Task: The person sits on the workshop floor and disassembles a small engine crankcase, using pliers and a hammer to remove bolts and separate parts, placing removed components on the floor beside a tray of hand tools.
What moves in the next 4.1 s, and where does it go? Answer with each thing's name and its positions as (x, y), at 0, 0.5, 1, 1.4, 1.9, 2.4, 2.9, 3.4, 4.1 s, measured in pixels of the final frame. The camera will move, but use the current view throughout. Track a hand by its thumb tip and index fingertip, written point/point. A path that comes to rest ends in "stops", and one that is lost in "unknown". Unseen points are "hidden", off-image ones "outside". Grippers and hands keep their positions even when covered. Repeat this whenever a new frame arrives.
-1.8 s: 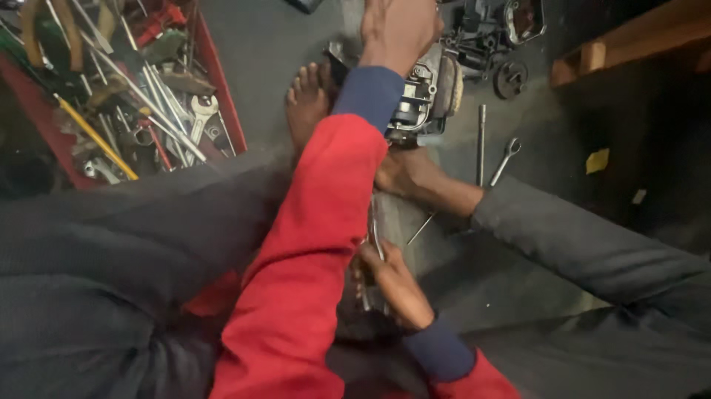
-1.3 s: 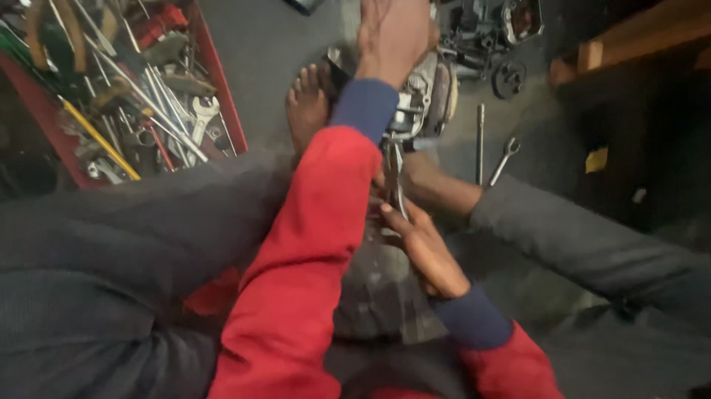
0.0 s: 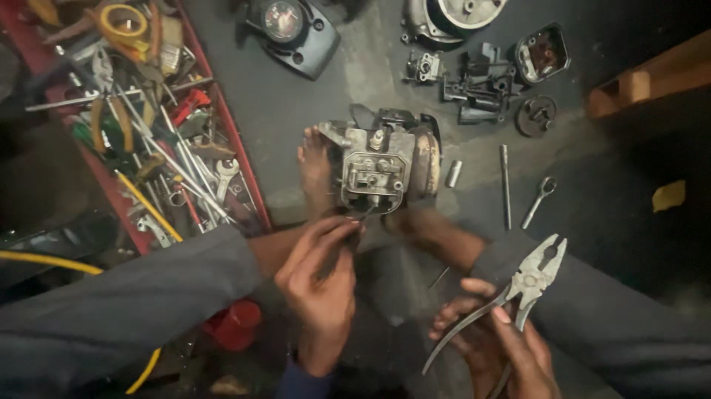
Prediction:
steel combination pliers: (515, 296) (504, 294) (426, 268) (432, 254) (456, 274) (441, 246) (434, 252) (420, 255) (408, 266)
small dark T-shaped metal part: (362, 219) (372, 211) (381, 212) (378, 209) (382, 204) (366, 204) (378, 211) stops
left hand: (350, 235)/(350, 222) (362, 239)/(367, 214) (375, 219)/(372, 198) (367, 221)/(376, 204) (372, 216)/(373, 197) (354, 210)/(355, 197) (363, 213)/(367, 201) stops
right hand: (504, 310)/(471, 286) (493, 309)/(463, 287) (416, 302)/(437, 262) (417, 276)/(438, 254) (412, 269)/(428, 254) (420, 258)/(442, 246) (412, 263)/(432, 261) (405, 275)/(426, 260) (392, 275)/(417, 268)

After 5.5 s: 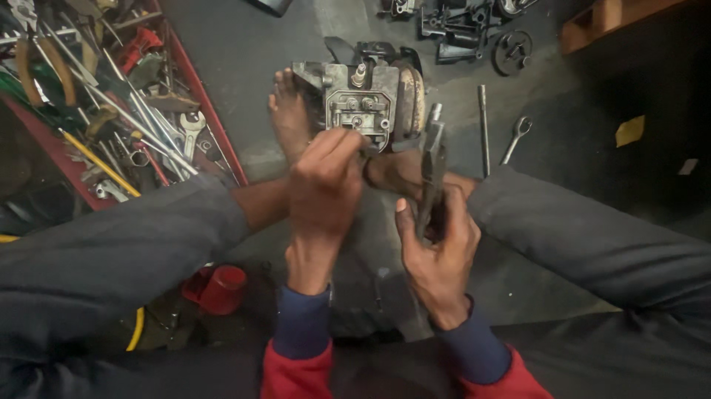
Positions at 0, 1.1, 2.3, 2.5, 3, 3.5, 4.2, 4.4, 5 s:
steel combination pliers: (430, 181) (418, 183) (454, 172) (418, 195) (455, 192) (449, 192) (434, 195) (430, 196) (453, 202)
small dark T-shaped metal part: (369, 146) (369, 146) (368, 152) (368, 151) (354, 147) hidden hidden hidden (346, 144)
left hand: (352, 155)/(360, 141) (354, 158)/(360, 146) (350, 166)/(360, 153) (350, 168)/(359, 152) (341, 157)/(347, 136) (335, 158)/(339, 134) (344, 168)/(347, 149) (342, 165)/(352, 145) (326, 161)/(337, 134)
right hand: (402, 201)/(423, 198) (395, 202)/(413, 201) (413, 207)/(435, 193) (409, 226)/(427, 195) (424, 225)/(450, 190) (423, 223)/(446, 194) (412, 226)/(437, 199) (409, 226)/(435, 198) (424, 238)/(458, 202)

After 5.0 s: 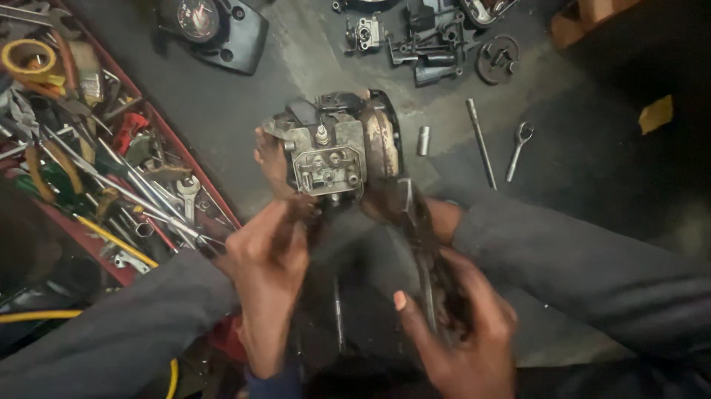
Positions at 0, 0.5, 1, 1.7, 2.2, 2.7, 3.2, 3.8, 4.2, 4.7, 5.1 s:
steel combination pliers: (428, 255) (468, 277) (460, 276) (428, 266) (371, 247) (420, 231) (446, 226) (343, 264) (348, 258) (350, 254) (346, 251)
small dark T-shaped metal part: (312, 207) (320, 206) (322, 207) (338, 212) (321, 209) (300, 206) (235, 171) (246, 136) stops
left hand: (294, 226)/(300, 200) (299, 223)/(304, 201) (304, 223)/(311, 203) (335, 230)/(336, 211) (340, 226)/(339, 205) (309, 209)/(299, 188) (240, 163)/(204, 143) (260, 137)/(242, 123) (260, 134)/(233, 125) (243, 80)/(223, 56) (388, 151)/(357, 111)
right hand: (401, 298)/(434, 254) (439, 332)/(479, 276) (428, 331)/(467, 276) (402, 313)/(441, 264) (355, 284)/(381, 239) (388, 263)/(410, 254) (437, 244)/(426, 222) (342, 283)/(326, 262) (349, 279)/(331, 257) (344, 271)/(335, 262) (323, 277)/(330, 278)

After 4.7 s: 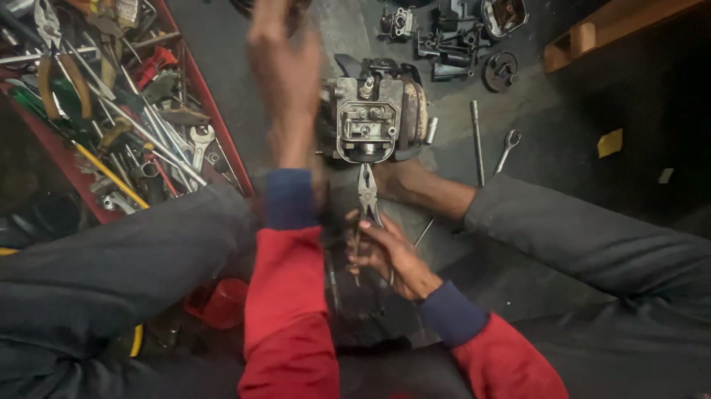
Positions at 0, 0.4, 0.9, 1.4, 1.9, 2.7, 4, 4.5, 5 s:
steel combination pliers: (368, 212) (361, 211) (365, 211) (353, 229) (366, 207) (373, 208) (372, 205) (372, 208) (366, 206)
left hand: (306, 26)/outside (426, 114)/(403, 74) (424, 113)/(399, 77) (427, 103)/(402, 68) (426, 104)/(399, 71) (427, 103)/(401, 68) (428, 99)/(402, 67) (427, 99)/(404, 62) (428, 96)/(403, 60)
right hand: (362, 226)/(351, 220) (337, 233)/(343, 236) (336, 228)/(348, 234) (341, 249)/(337, 259) (357, 218)/(349, 214) (351, 218)/(354, 223) (365, 211)/(356, 211) (368, 209)/(355, 216) (367, 204)/(357, 230)

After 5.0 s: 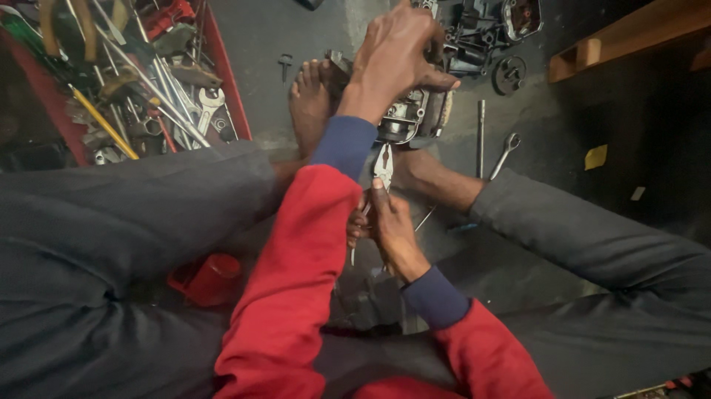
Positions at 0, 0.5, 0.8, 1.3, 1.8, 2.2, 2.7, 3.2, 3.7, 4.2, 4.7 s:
steel combination pliers: (380, 186) (361, 201) (353, 184) (352, 199) (352, 214) stops
left hand: (452, 83)/(433, 45) (445, 86)/(425, 58) (402, 16)/outside outside (169, 211)/(167, 206) (188, 184)/(170, 174) (243, 189)/(234, 180) (291, 259)/(280, 251) (295, 266)/(278, 257) (309, 233)/(285, 218) (351, 86)/(337, 35)
right hand: (378, 186)/(365, 212) (358, 210)/(360, 200) (350, 202)/(366, 173) (353, 199)/(361, 162) (295, 74)/(306, 45) (313, 86)/(305, 39) (314, 93)/(306, 41) (312, 87)/(307, 41) (319, 96)/(314, 60) (307, 76)/(301, 40) (283, 53)/(274, 17)

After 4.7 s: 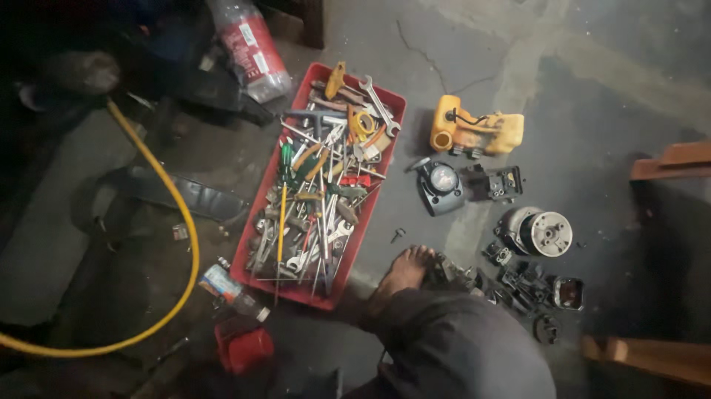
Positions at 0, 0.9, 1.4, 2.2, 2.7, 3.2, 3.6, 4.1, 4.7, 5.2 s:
steel combination pliers: (386, 365) (386, 365) (380, 364) (404, 363) (415, 362) (401, 343) (401, 345) (401, 344) (400, 345) (390, 350)
small engine crankcase block: (458, 279) (458, 279) (458, 279) (458, 279) (458, 279) (458, 279) (466, 307) (472, 310) stops
left hand: (433, 271)/(442, 238) (308, 375)/(294, 343) outside/(248, 395) (329, 341)/(332, 309) (434, 263)/(461, 245) (515, 270)/(512, 245) (502, 317)/(508, 282) (520, 318)/(509, 284) (517, 319)/(504, 292) (517, 315)/(506, 291)
right hand: (423, 242)/(428, 223) (405, 252)/(407, 239) (393, 259)/(392, 249) (415, 356)/(407, 350) (415, 388)/(404, 375) (402, 397)/(396, 375) (404, 391)/(404, 383) (403, 359)/(406, 365) (409, 352)/(402, 369) (387, 363)/(380, 380)

